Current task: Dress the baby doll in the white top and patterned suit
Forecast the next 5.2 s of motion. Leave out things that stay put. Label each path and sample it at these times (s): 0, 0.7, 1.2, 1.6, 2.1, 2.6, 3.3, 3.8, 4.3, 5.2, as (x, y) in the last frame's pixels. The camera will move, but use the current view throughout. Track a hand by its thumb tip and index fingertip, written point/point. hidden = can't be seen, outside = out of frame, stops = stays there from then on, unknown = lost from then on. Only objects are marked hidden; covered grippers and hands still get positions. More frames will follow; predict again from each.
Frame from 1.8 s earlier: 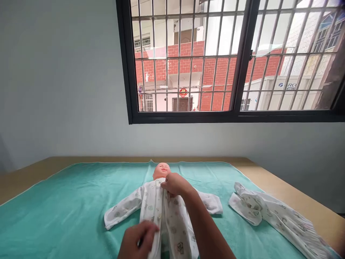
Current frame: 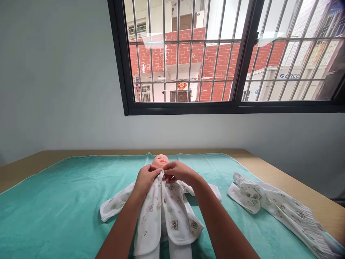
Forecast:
left hand: (162, 169)/(160, 171) (163, 167)/(160, 172) (159, 167)/(158, 170) (160, 168)/(156, 167) (157, 168)/(153, 166) (160, 172)/(155, 166) (159, 173)/(157, 169) (158, 170)/(156, 170) (158, 185)/(159, 185) (161, 183)/(156, 187)
right hand: (166, 175)/(163, 177) (158, 174)/(163, 176) (161, 176)/(164, 175) (162, 177)/(163, 176) (162, 179)/(163, 180) (159, 171)/(166, 178) (159, 172)/(166, 175) (161, 170)/(165, 174) (158, 191)/(166, 192) (162, 179)/(166, 182)

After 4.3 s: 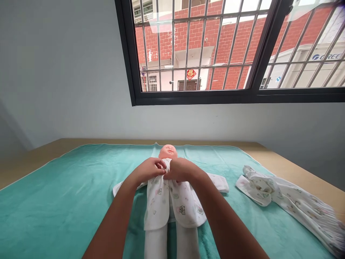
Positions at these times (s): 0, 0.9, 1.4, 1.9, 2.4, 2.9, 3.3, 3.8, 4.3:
left hand: (166, 172)/(166, 172) (169, 170)/(164, 174) (169, 170)/(163, 174) (169, 169)/(163, 174) (168, 169)/(166, 173) (168, 169)/(168, 169) (167, 167)/(169, 163) (162, 185)/(166, 183) (168, 194)/(169, 195)
right hand: (166, 178)/(173, 180) (170, 167)/(174, 170) (169, 168)/(172, 174) (171, 173)/(174, 173) (168, 169)/(172, 174) (171, 171)/(173, 175) (170, 168)/(174, 171) (166, 182)/(174, 192) (173, 197)/(178, 204)

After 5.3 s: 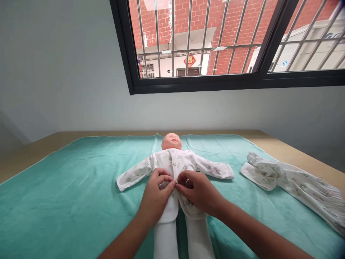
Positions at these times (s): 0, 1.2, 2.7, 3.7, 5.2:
left hand: (175, 181)/(175, 185) (172, 193)/(175, 186) (173, 182)/(180, 181) (173, 183)/(181, 182) unknown
right hand: (177, 185)/(179, 188) (198, 202)/(196, 195) (184, 184)/(179, 190) (186, 183)/(181, 189) (282, 175)/(286, 168)

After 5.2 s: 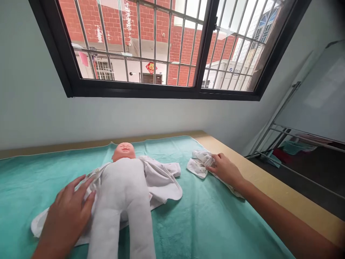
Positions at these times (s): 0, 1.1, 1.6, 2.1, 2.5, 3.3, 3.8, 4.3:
patterned baby suit pants: (213, 170) hidden (91, 256) (98, 242) (102, 226) (128, 227) (110, 248) (131, 231)
right hand: (208, 163)/(211, 157) (135, 185)/(139, 180) (127, 222)/(131, 207) (132, 249)/(141, 232) (135, 237)/(136, 232) (160, 209)/(153, 208) outside (153, 241)/(127, 208)

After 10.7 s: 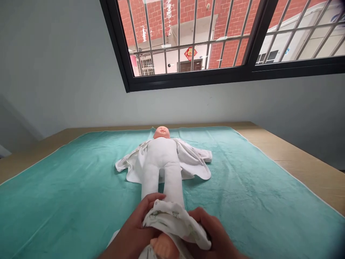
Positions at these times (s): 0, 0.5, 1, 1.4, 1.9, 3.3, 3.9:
patterned baby suit pants: (174, 227) (178, 209) (162, 207) (146, 219) (155, 209) (155, 203) (149, 206)
left hand: (163, 233)/(164, 200) (170, 215)/(177, 199) (147, 193)/(154, 185) (153, 187)/(153, 186) (157, 198)/(158, 190) (153, 190)/(163, 183) unknown
right hand: (182, 241)/(186, 233) (193, 206)/(189, 197) (196, 187)/(191, 189) (149, 211)/(160, 199) (167, 178)/(175, 176) (168, 195)/(157, 186) (164, 171)/(162, 174)

